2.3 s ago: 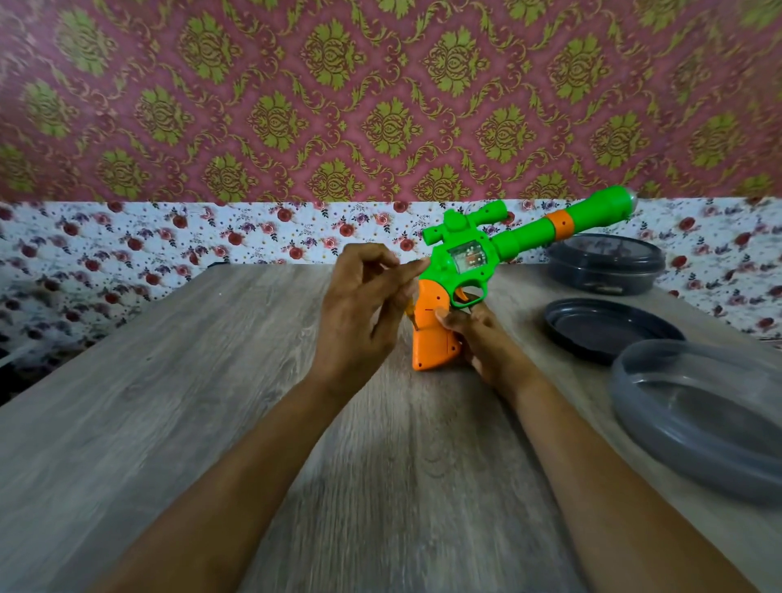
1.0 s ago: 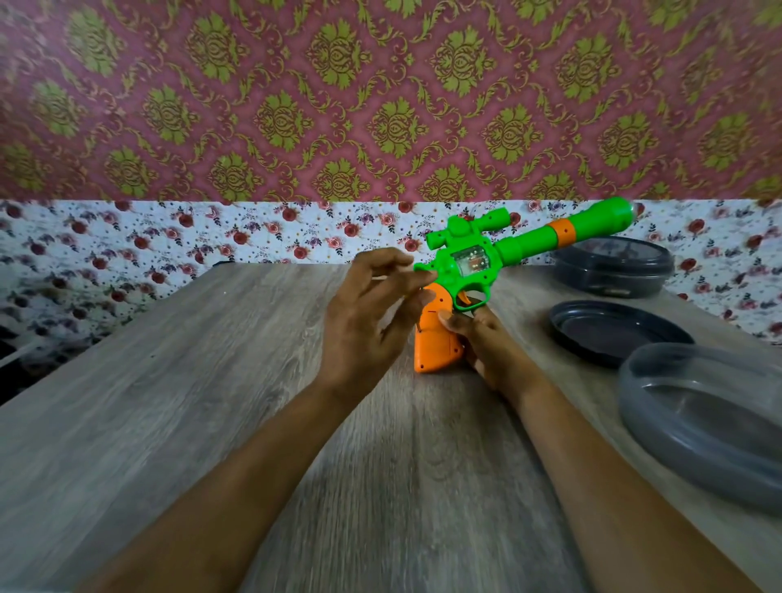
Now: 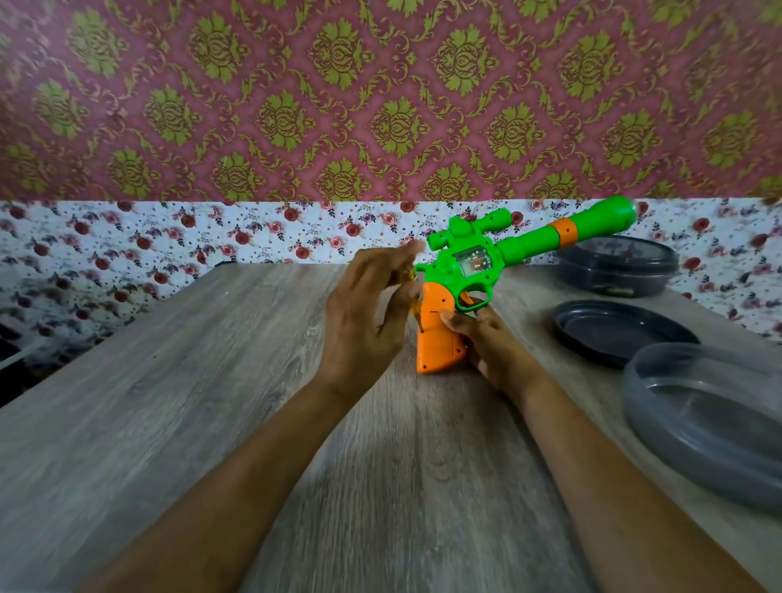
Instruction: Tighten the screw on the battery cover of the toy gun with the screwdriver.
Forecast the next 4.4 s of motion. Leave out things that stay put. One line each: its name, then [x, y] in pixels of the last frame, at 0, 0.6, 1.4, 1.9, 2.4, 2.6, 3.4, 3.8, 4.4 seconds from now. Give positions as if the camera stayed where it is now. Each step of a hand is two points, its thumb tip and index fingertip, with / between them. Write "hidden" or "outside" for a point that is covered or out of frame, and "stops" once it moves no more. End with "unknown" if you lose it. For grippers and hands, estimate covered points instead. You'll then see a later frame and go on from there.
small yellow screwdriver: [413, 302] [408, 295] [416, 314] [415, 318] [413, 308] [413, 304] hidden hidden hidden
left hand: [409, 277]/[417, 244] [387, 273]/[406, 242] [419, 280]/[415, 265] [412, 288]/[432, 271] [422, 280]/[422, 256] [408, 275]/[418, 245] [418, 279]/[428, 260] [420, 282]/[425, 267] [438, 290]/[446, 265]

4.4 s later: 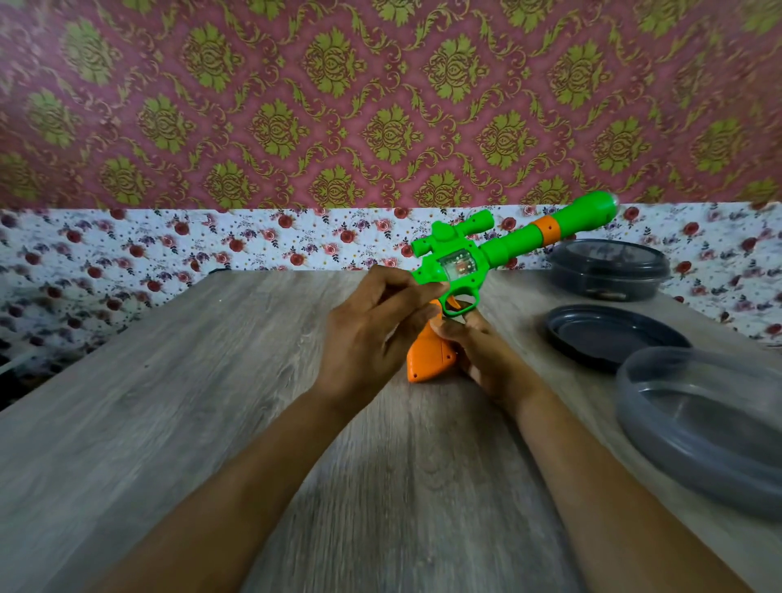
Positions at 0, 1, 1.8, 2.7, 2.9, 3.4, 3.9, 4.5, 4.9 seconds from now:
small yellow screwdriver: hidden hidden [415, 319] [407, 309] [415, 318] [406, 299] [403, 309] [413, 310] [410, 304]
left hand: [429, 297]/[437, 272] [424, 293]/[432, 278] [410, 293]/[420, 261] [394, 287]/[404, 249] [400, 297]/[426, 264] [384, 284]/[397, 250] [386, 286]/[403, 253] [407, 293]/[412, 246] [393, 289]/[415, 254]

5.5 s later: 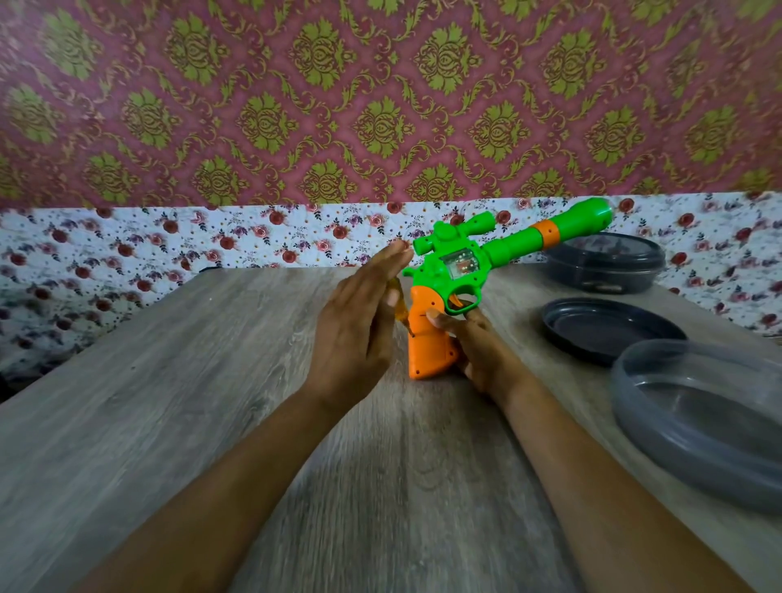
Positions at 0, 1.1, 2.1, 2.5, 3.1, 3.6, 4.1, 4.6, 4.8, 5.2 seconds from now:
left hand: [391, 287]/[405, 246] [398, 291]/[408, 247] [417, 294]/[426, 269] [405, 290]/[408, 241] [397, 295]/[413, 251] [396, 286]/[415, 256] [414, 290]/[413, 261] [384, 282]/[389, 232] [402, 279]/[399, 246] [398, 278]/[391, 237]

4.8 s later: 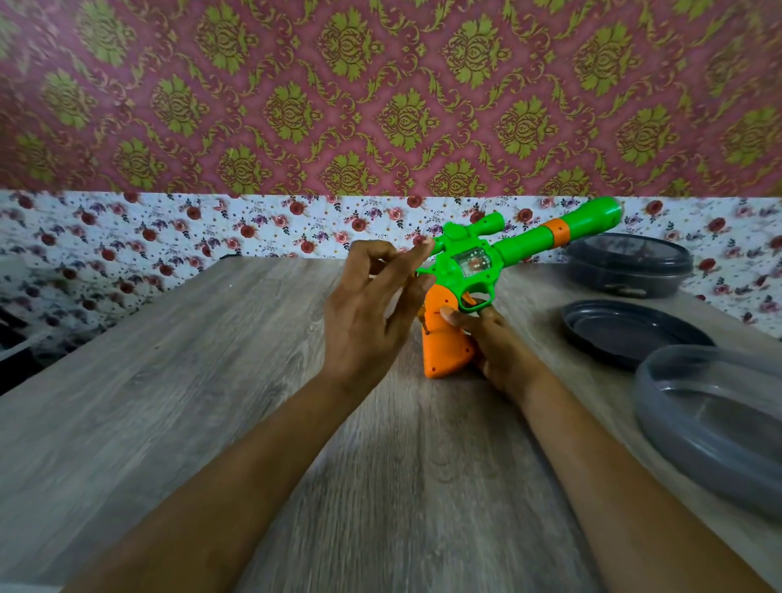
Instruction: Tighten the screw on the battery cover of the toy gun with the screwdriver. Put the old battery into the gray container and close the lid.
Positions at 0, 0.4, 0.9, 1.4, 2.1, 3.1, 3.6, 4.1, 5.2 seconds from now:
green and orange toy gun: [474, 262] [475, 262] [474, 262] [472, 262] [472, 262] [426, 309] [373, 351] [316, 343] [128, 309]
small yellow screwdriver: [422, 315] [423, 313] [424, 316] [424, 319] [413, 303] [357, 308] [312, 303] [288, 317] hidden
left hand: [427, 270]/[425, 237] [423, 270]/[418, 228] [440, 280]/[446, 259] [431, 272]/[432, 236] [403, 269]/[408, 215] [357, 310]/[357, 284] [366, 346]/[342, 316] [309, 358]/[312, 322] [125, 306]/[148, 279]
right hand: [438, 312]/[439, 291] [437, 312]/[442, 290] [438, 312]/[440, 291] [436, 314]/[439, 290] [438, 313]/[439, 288] [406, 351]/[406, 344] [357, 407]/[364, 390] [275, 440]/[334, 361] [84, 365]/[186, 332]

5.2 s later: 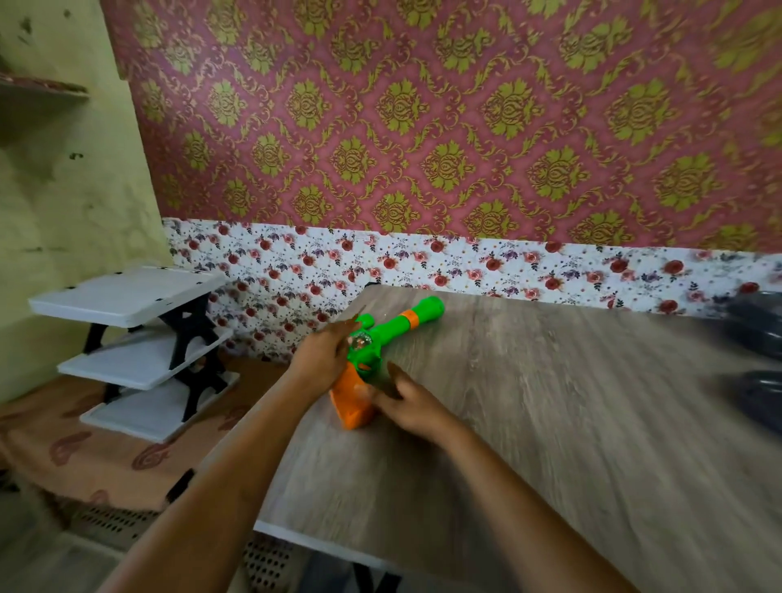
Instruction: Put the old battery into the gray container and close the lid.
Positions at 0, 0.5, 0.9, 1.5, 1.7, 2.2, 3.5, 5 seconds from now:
small yellow screwdriver: hidden [627, 343] outside [745, 270] [641, 334] [674, 392] [700, 393] [513, 317]
dark gray round lid: [760, 399] [760, 399] [774, 396] [675, 307] [648, 334] [703, 400] [737, 421] [565, 350]
translucent gray round container: outside outside outside outside outside outside outside [577, 375]
left hand: [348, 337]/[359, 316] [637, 360]/[633, 362] outside [766, 275]/[752, 304] [662, 316]/[677, 330] [726, 370]/[708, 401] [771, 415]/[736, 412] [554, 315]/[547, 328]
right hand: [347, 387]/[386, 361] outside outside outside outside outside outside [635, 327]/[632, 328]

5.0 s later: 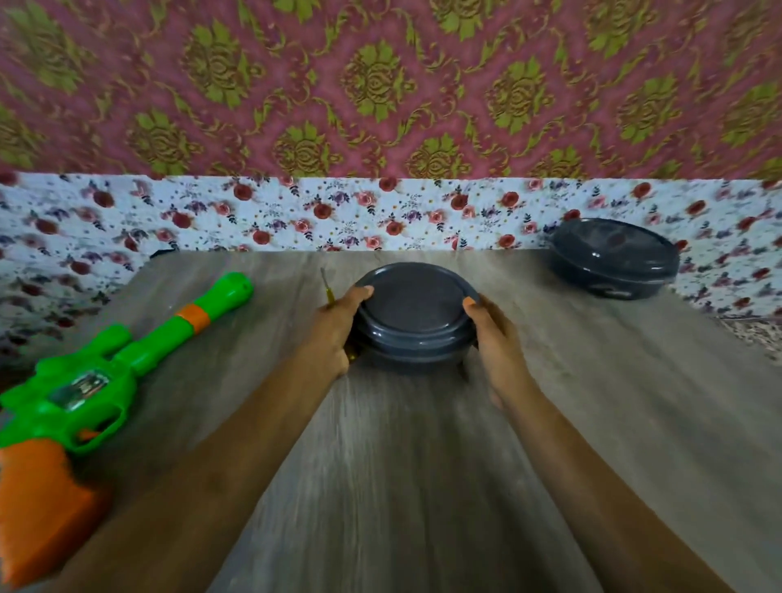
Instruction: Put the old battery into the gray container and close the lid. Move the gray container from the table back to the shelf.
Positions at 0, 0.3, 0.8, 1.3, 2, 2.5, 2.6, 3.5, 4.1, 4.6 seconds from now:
small yellow screwdriver: [331, 297] [319, 256] [346, 228] [442, 223] [452, 218] [296, 208] [191, 209] outside hidden outside
dark gray round lid: [414, 302] [414, 257] [464, 233] [521, 229] [521, 230] [401, 206] [324, 205] outside outside outside
translucent gray round container: [414, 350] [414, 311] [463, 300] [527, 276] [528, 272] [412, 266] [335, 273] outside outside outside
gray container with dark lid: [612, 258] [612, 258] [612, 258] [612, 258] [620, 247] [515, 224] [462, 227] [43, 234] outside outside
left hand: [378, 290]/[374, 304] [370, 239]/[365, 261] [410, 209]/[398, 239] [483, 208]/[476, 225] [485, 211]/[482, 219] [347, 190]/[347, 197] [259, 188]/[259, 202] outside unknown
right hand: [463, 298]/[464, 292] [477, 248]/[471, 252] [565, 223]/[550, 236] [634, 253]/[618, 278] [643, 244]/[662, 282] [557, 216]/[559, 245] [502, 220]/[507, 250] [32, 226]/[72, 244] outside outside

